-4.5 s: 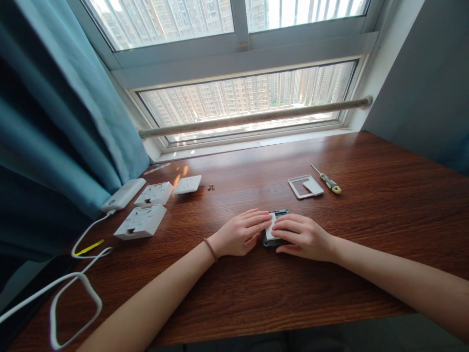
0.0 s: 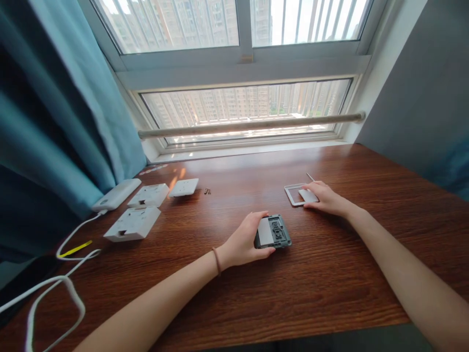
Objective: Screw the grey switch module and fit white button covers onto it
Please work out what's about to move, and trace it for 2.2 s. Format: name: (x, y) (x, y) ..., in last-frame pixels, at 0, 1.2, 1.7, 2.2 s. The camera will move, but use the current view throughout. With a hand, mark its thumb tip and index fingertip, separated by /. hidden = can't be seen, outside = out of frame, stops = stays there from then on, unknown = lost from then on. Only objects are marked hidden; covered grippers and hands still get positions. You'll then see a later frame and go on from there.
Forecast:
white button cover: (308, 196) (279, 224) (266, 223) (274, 219)
left hand: (272, 251)/(272, 214) (276, 251)/(274, 229) (262, 230)/(259, 210) (271, 242)/(269, 220)
right hand: (305, 204)/(301, 188) (270, 237)/(272, 213) (275, 225)/(277, 229) (277, 221)/(283, 219)

